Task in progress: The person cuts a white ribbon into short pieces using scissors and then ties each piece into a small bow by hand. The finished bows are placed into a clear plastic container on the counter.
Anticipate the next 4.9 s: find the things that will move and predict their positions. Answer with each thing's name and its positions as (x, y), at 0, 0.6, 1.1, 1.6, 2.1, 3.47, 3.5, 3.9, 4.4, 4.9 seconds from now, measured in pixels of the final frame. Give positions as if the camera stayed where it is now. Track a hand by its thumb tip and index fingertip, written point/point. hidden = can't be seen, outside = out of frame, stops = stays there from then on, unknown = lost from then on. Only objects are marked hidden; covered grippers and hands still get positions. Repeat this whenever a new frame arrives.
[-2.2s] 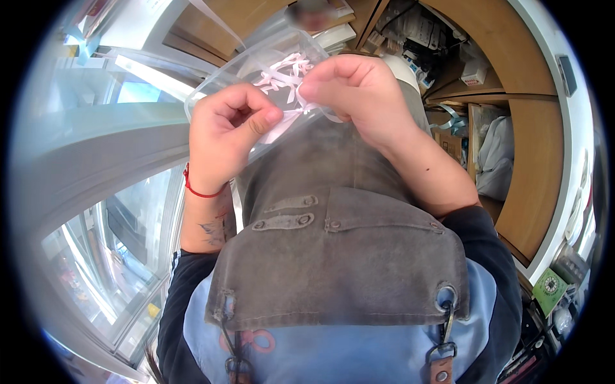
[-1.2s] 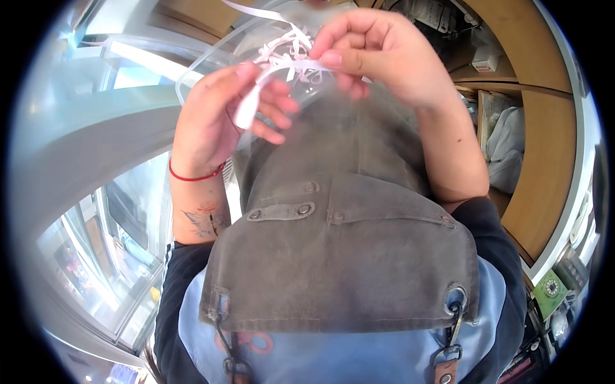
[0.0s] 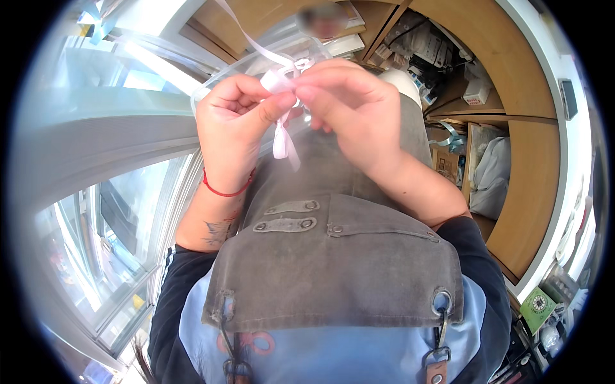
long pale pink-white satin ribbon: (281, 84) (282, 92) (295, 85) (284, 92) (265, 74) (204, 130) (201, 128) (237, 83) (265, 117) (291, 116)
left hand: (284, 98)/(278, 87) (291, 106)/(279, 88) (296, 102)/(288, 81) (285, 91)/(283, 85) (251, 73)/(252, 69) (69, 175)/(80, 158) (73, 166)/(85, 153) (231, 97)/(231, 100) (260, 123)/(253, 122) (279, 122)/(273, 114)
right hand: (306, 91)/(295, 85) (295, 108)/(292, 97) (305, 95)/(299, 86) (303, 103)/(286, 82) (308, 98)/(310, 64) (319, 124)/(316, 112) (317, 129)/(314, 115) (253, 127)/(261, 85) (302, 142)/(282, 126) (292, 110)/(301, 133)

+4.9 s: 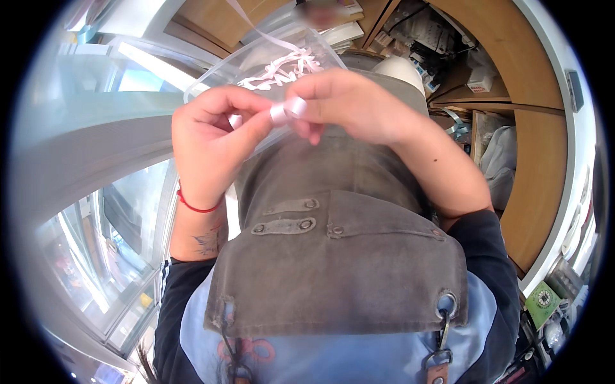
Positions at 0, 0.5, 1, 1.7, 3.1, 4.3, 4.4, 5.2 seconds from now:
long pale pink-white satin ribbon: (286, 111) (301, 90) (290, 99) (279, 85) (284, 73) (301, 81) (292, 78) (286, 70)
left hand: (273, 119)/(266, 111) (280, 111)/(271, 99) (272, 107)/(263, 95) (256, 95)/(255, 81) (283, 86)/(285, 77) (291, 79)/(288, 72) (285, 77)/(284, 69) (270, 69)/(286, 65)
right hand: (287, 106)/(298, 129) (300, 107)/(309, 128) (344, 104)/(338, 81) (333, 79)/(319, 75) (308, 86)/(302, 79) (326, 65)/(329, 67) (322, 83)/(331, 90) (322, 94)/(327, 94)

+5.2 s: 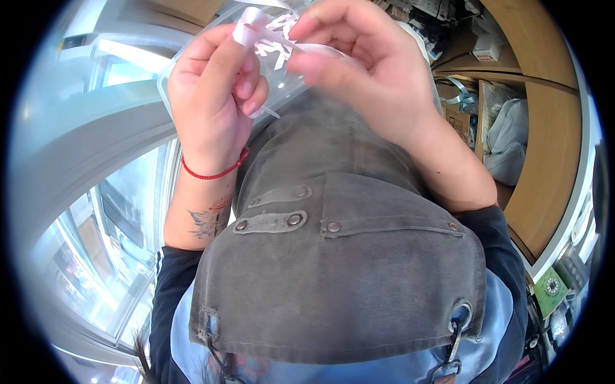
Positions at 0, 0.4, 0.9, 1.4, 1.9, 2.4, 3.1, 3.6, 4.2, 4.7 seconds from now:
long pale pink-white satin ribbon: (255, 31) (284, 58) (294, 75) (300, 78) (305, 73) (295, 74) (285, 60) (273, 71) (295, 41) (275, 51)
left hand: (236, 33)/(256, 27) (263, 51)/(271, 62) (284, 66)/(282, 81) (288, 66)/(295, 76) (298, 78)/(308, 70) (278, 75)/(288, 68) (253, 52)/(259, 44) (206, 53)/(232, 44) (235, 52)/(266, 47) (259, 69)/(262, 62)
right hand: (302, 53)/(310, 55) (302, 39)/(307, 24) (312, 39)/(327, 19) (306, 54)/(312, 28) (300, 57)/(297, 45) (313, 48)/(303, 46) (308, 51)/(300, 66) (308, 66)/(302, 68) (342, 10)/(316, 12) (289, 59)/(291, 54)

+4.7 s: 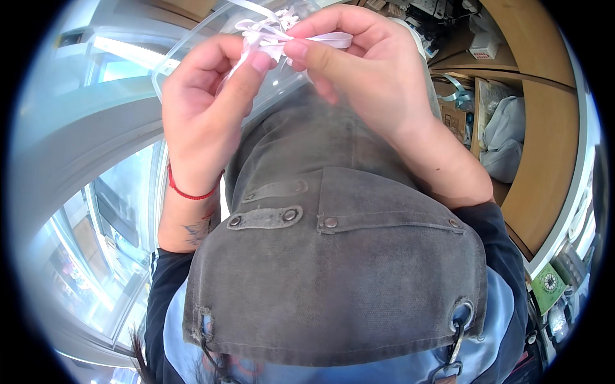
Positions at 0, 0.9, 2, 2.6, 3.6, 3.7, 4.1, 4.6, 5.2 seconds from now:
long pale pink-white satin ribbon: (274, 40) (285, 52) (290, 53) (291, 51) (279, 69) (282, 68) (281, 64) (285, 47) (272, 39)
left hand: (258, 59)/(260, 52) (251, 49)/(259, 45) (232, 36)/(254, 48) (274, 67)/(279, 67) (204, 31)/(256, 26) (207, 32)/(248, 22) (225, 33)/(272, 25) (253, 35)/(278, 27) (227, 37)/(249, 27)
right hand: (289, 48)/(291, 44) (298, 32)/(283, 15) (312, 32)/(310, 30) (299, 34)/outside (292, 72)/(288, 51) (282, 75)/(280, 56) (281, 72)/(277, 61) (284, 52)/(282, 46) (295, 26)/(289, 17)

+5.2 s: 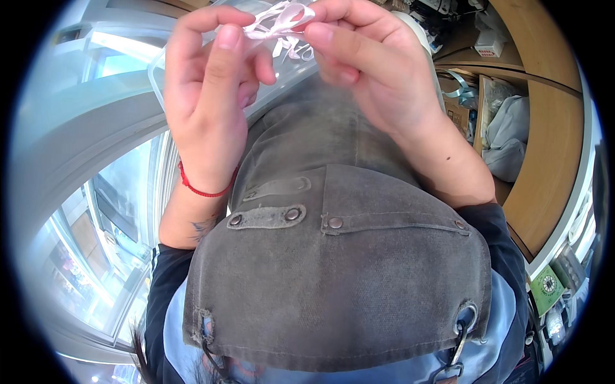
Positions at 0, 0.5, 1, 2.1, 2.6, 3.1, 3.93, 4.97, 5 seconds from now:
long pale pink-white satin ribbon: (275, 32) (279, 40) (272, 72) (292, 42) (284, 41) (283, 41) (290, 56) (279, 41) (284, 35)
left hand: (226, 30)/(249, 19) (252, 41)/(242, 42) (232, 54)/(222, 66) (240, 44)/(239, 65) (199, 22)/(276, 37) (277, 49)/(281, 55) (273, 53)/(275, 66) (225, 29)/(271, 46) (213, 23)/(272, 38)
right hand: (300, 18)/(293, 9) (300, 34)/(285, 29) (315, 31)/(285, 45) (297, 18)/(308, 14) (287, 5)/(299, 9) (285, 21)/(289, 21) (288, 23)/(293, 27) (287, 13)/outside (289, 9)/outside

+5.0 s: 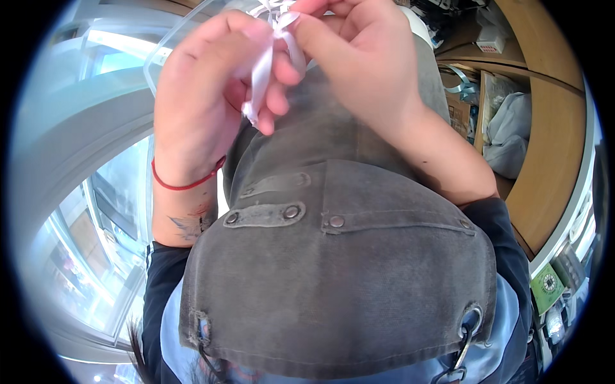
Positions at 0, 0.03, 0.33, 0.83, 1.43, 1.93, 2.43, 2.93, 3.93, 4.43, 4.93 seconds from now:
long pale pink-white satin ribbon: (277, 32) (282, 26) (282, 6) (259, 26) (231, 30) (256, 87) (247, 26) (255, 8) (223, 40) (250, 37) (249, 19)
left hand: (220, 20)/(269, 37) (208, 15)/(270, 29) (220, 25)/(265, 28) (215, 34)/(245, 23) (237, 43)/(247, 38) (106, 151)/(251, 105) (222, 73)/(235, 69) (216, 47)/(227, 33) (243, 45)/(247, 20) (259, 56)/outside (239, 38)/(237, 32)
right hand: (285, 2)/outside outside outside (293, 27)/(282, 0) outside (291, 50)/(282, 51) outside (311, 23)/(295, 9) (249, 42)/(245, 25) (255, 45)/(253, 46) (259, 28)/(261, 29)

